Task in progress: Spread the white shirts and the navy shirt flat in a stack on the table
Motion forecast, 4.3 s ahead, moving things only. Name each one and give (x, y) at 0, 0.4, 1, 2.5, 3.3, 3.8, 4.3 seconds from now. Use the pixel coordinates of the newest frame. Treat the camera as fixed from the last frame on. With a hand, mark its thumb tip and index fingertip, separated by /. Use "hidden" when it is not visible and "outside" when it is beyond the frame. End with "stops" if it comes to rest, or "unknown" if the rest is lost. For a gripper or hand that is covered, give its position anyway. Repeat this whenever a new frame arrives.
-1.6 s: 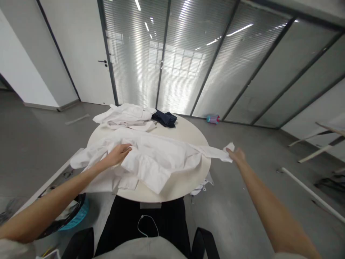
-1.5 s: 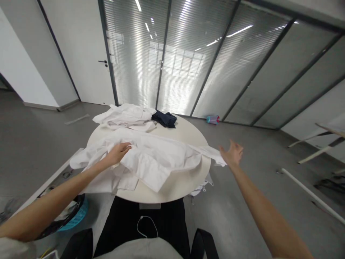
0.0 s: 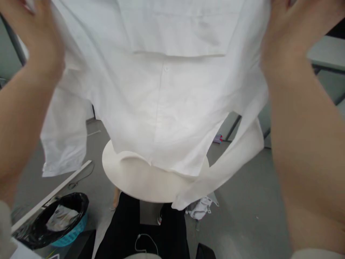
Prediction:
white long-sleeved shirt: hidden (162, 142) (158, 177) (161, 187) (162, 184) (160, 185) (159, 189)

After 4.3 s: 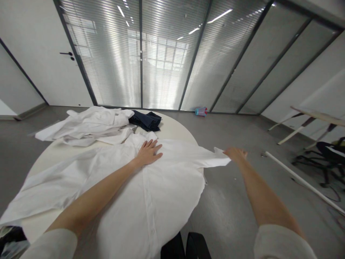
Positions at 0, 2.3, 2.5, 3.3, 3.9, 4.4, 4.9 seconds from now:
white long-sleeved shirt: (143, 194) hidden (99, 214) stops
white short-sleeved shirt: (92, 123) (92, 123) (92, 123) (98, 120) (92, 124) (86, 170) (96, 164)
right hand: (223, 148)/(225, 150) (138, 147)/(140, 140) (138, 147)/(141, 139) (140, 145)/(144, 138) (137, 144)/(139, 132) (109, 170)/(105, 171) (108, 252)/(126, 243)

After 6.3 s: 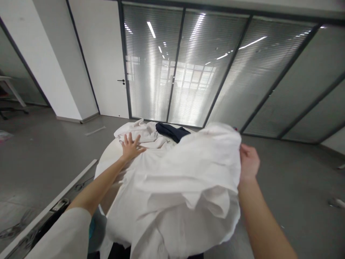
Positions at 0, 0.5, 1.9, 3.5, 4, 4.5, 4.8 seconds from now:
white short-sleeved shirt: (189, 176) (185, 202) (177, 201) (240, 50) (192, 209) (180, 248) (174, 222)
right hand: (234, 144)/(229, 146) (222, 179)/(220, 173) (222, 174)/(219, 176) unknown

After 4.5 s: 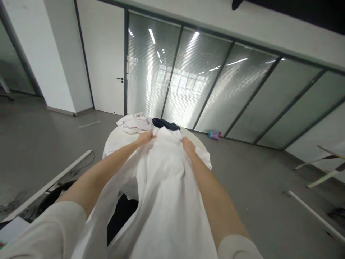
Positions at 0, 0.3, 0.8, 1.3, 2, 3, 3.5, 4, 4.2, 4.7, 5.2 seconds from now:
white short-sleeved shirt: (167, 194) (164, 182) (161, 174) (165, 173) (160, 174) (167, 172) (162, 169) (157, 167) stops
right hand: (182, 136)/(181, 139) (178, 144)/(178, 146) (175, 142)/(175, 145) (179, 133)/(179, 133) (179, 143)/(179, 145) (198, 128)/(199, 125) unknown

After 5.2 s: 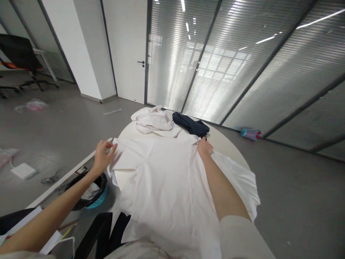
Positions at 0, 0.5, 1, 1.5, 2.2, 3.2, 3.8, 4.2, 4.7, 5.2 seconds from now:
white short-sleeved shirt: (170, 191) (174, 205) (176, 197) (171, 207) (174, 201) (181, 193) (181, 193) (196, 198) (189, 193) (182, 196)
left hand: (117, 147)/(112, 153) (125, 215)/(121, 207) (129, 218)/(129, 209) unknown
right hand: (201, 140)/(203, 140) (179, 168)/(178, 165) (136, 226)/(134, 225) (119, 258)/(120, 245) (216, 174)/(214, 168) (270, 227)/(264, 229) (274, 231)/(272, 236) (325, 221)/(321, 223) (272, 188)/(269, 189) (223, 181)/(223, 170)

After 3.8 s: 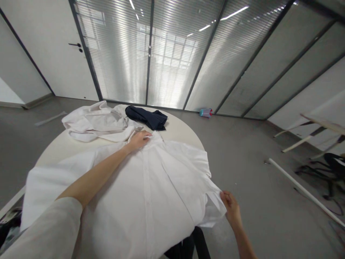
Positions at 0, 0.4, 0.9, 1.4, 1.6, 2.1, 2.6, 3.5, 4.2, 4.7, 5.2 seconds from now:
white short-sleeved shirt: (140, 198) (152, 200) (152, 192) (136, 205) stops
pinkish white shirt: (97, 122) (97, 122) (97, 122) (97, 122) (97, 122) (103, 122) (101, 120) (124, 153) (155, 152) (144, 146) (143, 107)
left hand: (148, 139)/(151, 137) (181, 154)/(181, 152) (177, 141)/(178, 138) (122, 165)/(124, 153) (121, 165)/(124, 152) (97, 116)/(89, 111) (111, 130)/(110, 131) (94, 160)/(107, 154) (119, 159)/(122, 144) (112, 138)/(117, 135) outside
right hand: (221, 193)/(221, 195) (246, 172)/(245, 174) (218, 156)/(217, 157) (182, 165)/(182, 155) (182, 166)/(182, 155) (173, 155)/(172, 151) (145, 137)/(144, 135) (134, 169)/(130, 147) (201, 160)/(202, 154) (166, 137)/(168, 140) (242, 85)/(247, 90)

